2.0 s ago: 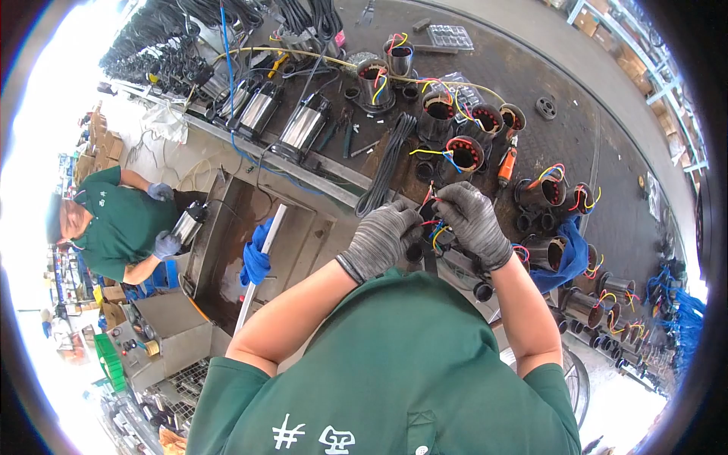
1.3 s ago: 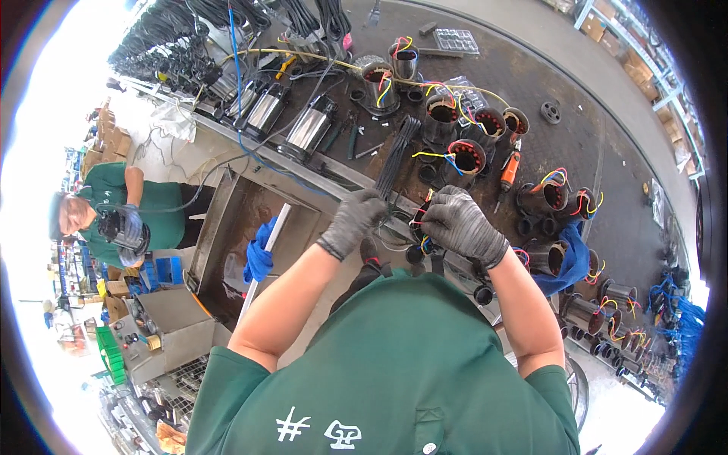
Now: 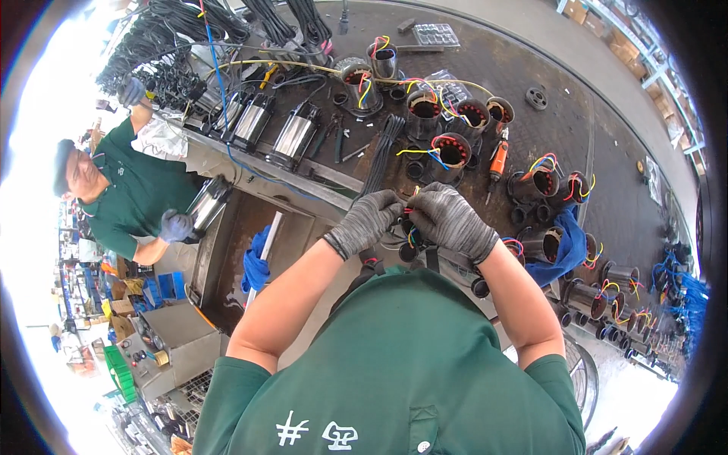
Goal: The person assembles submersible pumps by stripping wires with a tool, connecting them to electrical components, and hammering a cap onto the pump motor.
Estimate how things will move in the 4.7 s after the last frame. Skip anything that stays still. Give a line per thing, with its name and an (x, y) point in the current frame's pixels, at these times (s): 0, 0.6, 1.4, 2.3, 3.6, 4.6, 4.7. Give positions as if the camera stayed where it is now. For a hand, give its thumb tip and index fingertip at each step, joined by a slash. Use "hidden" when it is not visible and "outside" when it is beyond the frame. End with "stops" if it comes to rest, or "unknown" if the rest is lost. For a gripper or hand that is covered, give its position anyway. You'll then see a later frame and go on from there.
green-handled crimping pliers: (332, 132) (332, 132) (332, 132) (332, 132) (348, 142) (411, 173) (411, 173)
bunch of colored pump lead wires: (409, 212) (409, 210) (406, 210) (409, 211) (422, 215) (429, 223) (428, 222)
left hand: (402, 210)/(401, 208) (405, 215)/(403, 204) (404, 197)/(403, 203) (403, 205)/(406, 216) (351, 158)/(341, 145) (377, 162)/(373, 155) (368, 158)/(361, 152)
right hand: (416, 217)/(418, 209) (413, 219)/(414, 210) (413, 218)/(416, 211) (413, 220)/(416, 213) (432, 228)/(434, 225) (440, 230)/(440, 223) (439, 230)/(438, 223)

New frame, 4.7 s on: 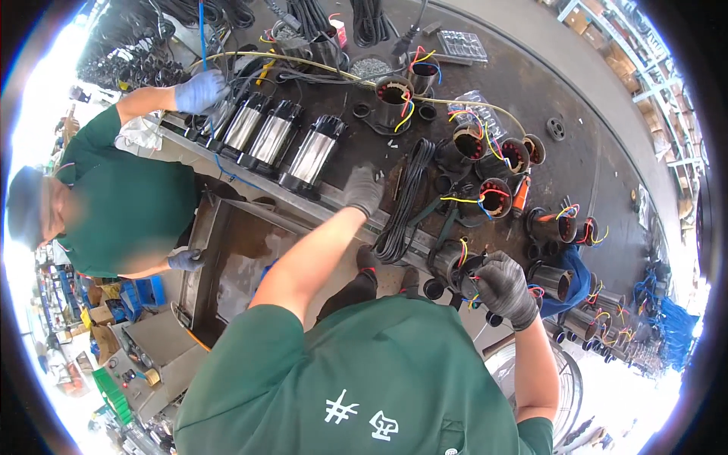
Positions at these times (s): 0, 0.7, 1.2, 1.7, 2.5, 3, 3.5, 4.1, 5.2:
small white wire cap: hidden (418, 223) (443, 266) (431, 239) (412, 201) (454, 259) (456, 267) hidden hidden
bunch of colored pump lead wires: (471, 275) (470, 275) (465, 273) (467, 275) (469, 275) (466, 270) (462, 270) (458, 268) (464, 266)
left hand: (391, 181)/(382, 173) (412, 220)/(417, 214) (439, 262)/(442, 267) (366, 223)/(359, 219) (404, 199)/(413, 196) (451, 254)/(451, 251) (455, 268)/(456, 260) (452, 270)/(453, 260) (457, 254)/(451, 249)
right hand: (481, 283)/(482, 277) (477, 282)/(482, 280) (472, 280)/(476, 277) (474, 283)/(479, 281) (476, 282)/(480, 279) (475, 276)/(481, 276) (468, 279)/(474, 277) (463, 278)/(468, 273) (473, 272)/(469, 262)

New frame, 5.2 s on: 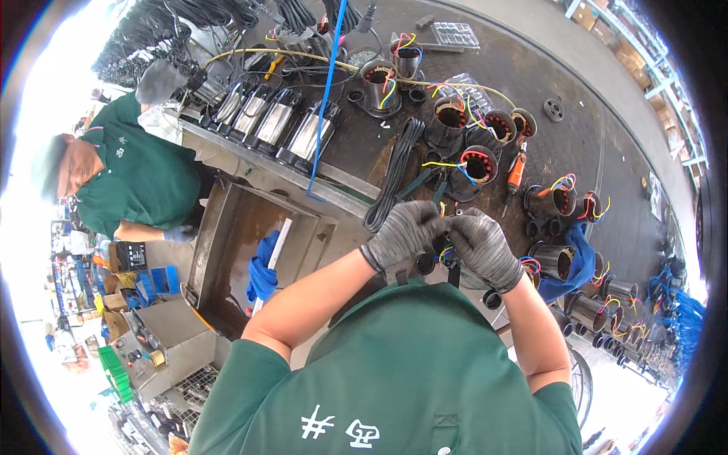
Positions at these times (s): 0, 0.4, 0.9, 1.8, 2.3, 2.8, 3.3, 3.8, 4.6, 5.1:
green-handled crimping pliers: (432, 181) (428, 182) (423, 177) (452, 225) (455, 223) (451, 222) (383, 182) (363, 173) (363, 183) (363, 183)
small white wire cap: hidden (443, 229) (444, 230) hidden hidden hidden (452, 225) (466, 216) (447, 219) (442, 221)
bunch of colored pump lead wires: (446, 231) (442, 236) (444, 237) hidden hidden (444, 246) (447, 241) (454, 240) (440, 230) (440, 233)
left hand: (440, 221)/(435, 217) (439, 204)/(421, 171) (423, 209)/(406, 169) (433, 261)/(433, 212) (430, 251)/(433, 210) (432, 242)/(429, 217) (387, 208)/(366, 176) (378, 189)/(364, 168) (429, 234)/(434, 225) (388, 224)/(379, 223)
right hand: (452, 234)/(448, 224) (449, 236)/(447, 226) (450, 234)/(449, 226) (452, 234)/(448, 219) (453, 231)/(449, 216) (453, 229)/(449, 216) (458, 232)/(455, 221) (466, 228)/(464, 222) (445, 246)/(443, 231) (447, 246)/(447, 238)

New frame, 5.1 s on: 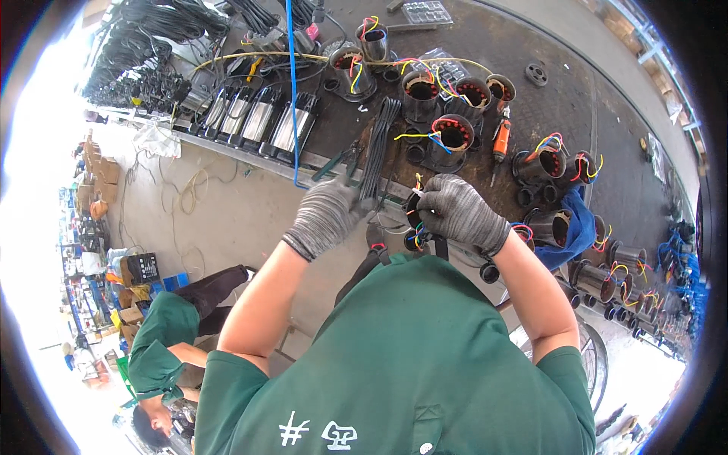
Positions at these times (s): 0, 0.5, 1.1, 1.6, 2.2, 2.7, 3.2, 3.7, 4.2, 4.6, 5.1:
left hand: (365, 202)/(357, 202) (407, 187)/(409, 177) (408, 206)/(410, 201) (409, 207)/(413, 203) (410, 210)/(414, 207) (405, 212)/(410, 198) (405, 202)/(403, 193) (409, 193)/(412, 179) (413, 204)/(406, 198) (419, 204)/(416, 192) (410, 210)/(410, 205)
right hand: (425, 218)/(425, 210) (423, 217)/(419, 208) (424, 215)/(424, 205) (417, 213)/(409, 198) (417, 214)/(405, 194) (419, 213)/(417, 201) (420, 205)/(420, 197) (423, 213)/(419, 203) (424, 209)/(422, 200) (429, 211)/(425, 199) (421, 214)/(419, 203)

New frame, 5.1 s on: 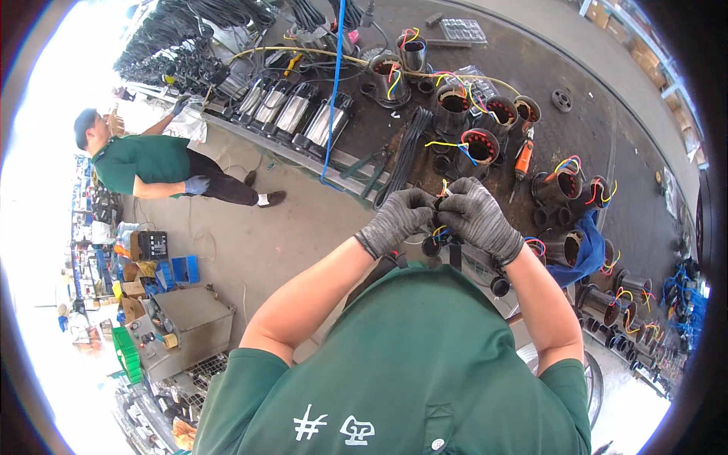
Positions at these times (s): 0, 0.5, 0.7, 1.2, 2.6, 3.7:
left hand: (433, 214)/(433, 209) (435, 202)/(434, 195) (429, 206)/(430, 204) (431, 210)/(435, 207) (429, 202)/(429, 205) (428, 209)/(429, 197)

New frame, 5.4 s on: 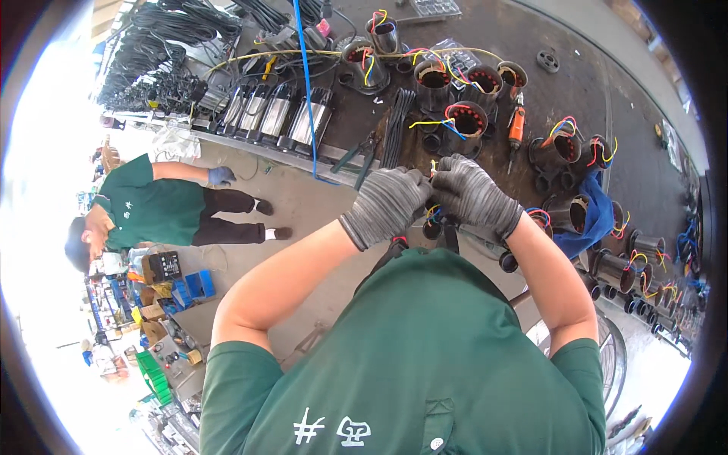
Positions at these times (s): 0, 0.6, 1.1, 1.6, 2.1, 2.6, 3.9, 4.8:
green-handled crimping pliers: (362, 155) (362, 155) (362, 155) (362, 155) (362, 155) (362, 155) (362, 155) (378, 157)
small white wire cap: hidden hidden hidden hidden (412, 190) (421, 194) hidden (439, 186)
bunch of colored pump lead wires: (432, 182) (435, 185) (435, 187) (437, 189) (429, 190) (430, 194) (432, 188) (439, 196)
left hand: (421, 197)/(422, 187) (381, 155)/(378, 154) (380, 111)/(382, 107) (389, 130)/(395, 131) (405, 189)/(413, 186) (416, 191)/(421, 190) (431, 198)/(430, 187) (385, 189)/(369, 165)

